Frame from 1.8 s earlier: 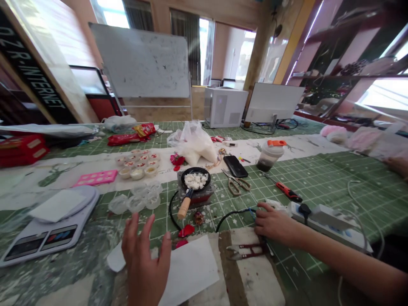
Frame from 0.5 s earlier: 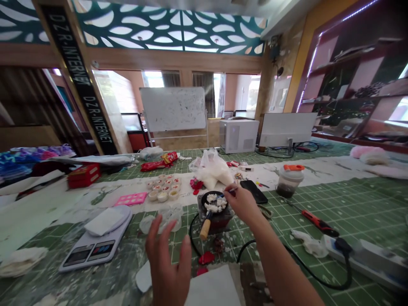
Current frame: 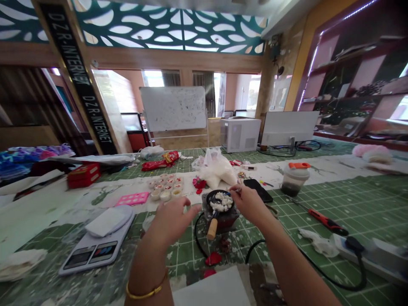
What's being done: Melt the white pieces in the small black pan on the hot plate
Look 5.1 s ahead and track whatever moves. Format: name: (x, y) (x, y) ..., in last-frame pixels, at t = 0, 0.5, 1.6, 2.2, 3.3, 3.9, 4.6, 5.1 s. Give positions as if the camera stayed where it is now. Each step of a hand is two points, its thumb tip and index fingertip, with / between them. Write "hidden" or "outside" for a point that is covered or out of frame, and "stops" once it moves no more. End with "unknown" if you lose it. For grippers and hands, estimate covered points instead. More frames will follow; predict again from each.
thin blue metal stirring spoon: (231, 191) (231, 194) (231, 196) (229, 196) (228, 199) stops
left hand: (200, 204)/(193, 207) (210, 229)/(207, 232) (203, 224)/(198, 227) (204, 224)/(200, 228) (204, 223)/(197, 230) stops
right hand: (233, 192)/(230, 194) (233, 192)/(231, 195) (235, 191)/(234, 195) (233, 193)/(233, 196) (232, 195)/(231, 200) (232, 196)/(229, 201) stops

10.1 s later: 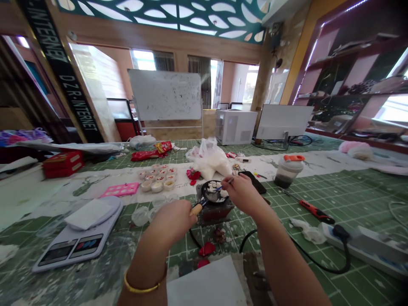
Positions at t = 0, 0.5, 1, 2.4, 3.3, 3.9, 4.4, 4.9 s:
right hand: (225, 184)/(224, 190) (227, 178)/(224, 182) (232, 182)/(233, 189) (230, 180)/(229, 185) (230, 181)/(229, 188) (231, 181)/(230, 186) (232, 179)/(231, 186) (220, 185)/(218, 191)

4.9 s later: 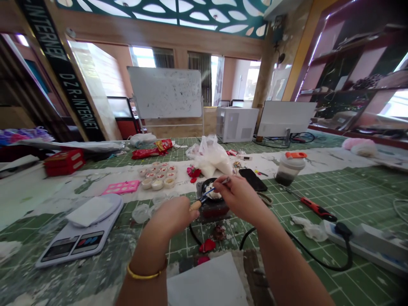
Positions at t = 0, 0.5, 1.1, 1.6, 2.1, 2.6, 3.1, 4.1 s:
thin blue metal stirring spoon: (215, 187) (227, 181) (224, 182) (226, 183) (226, 184) (227, 179) (223, 182) (228, 184)
right hand: (220, 182)/(218, 188) (231, 177)/(229, 182) (228, 177)/(224, 182) (229, 177)/(228, 182) (229, 179)/(228, 183) (230, 176)/(228, 180) (228, 178)/(227, 182) (229, 179)/(229, 184)

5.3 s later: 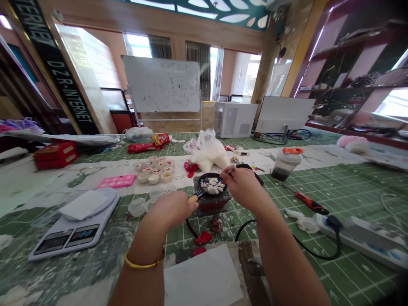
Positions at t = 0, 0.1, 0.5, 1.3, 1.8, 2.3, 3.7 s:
thin blue metal stirring spoon: (222, 178) (223, 178) (224, 178) (228, 176) (222, 177) (221, 178) (226, 171)

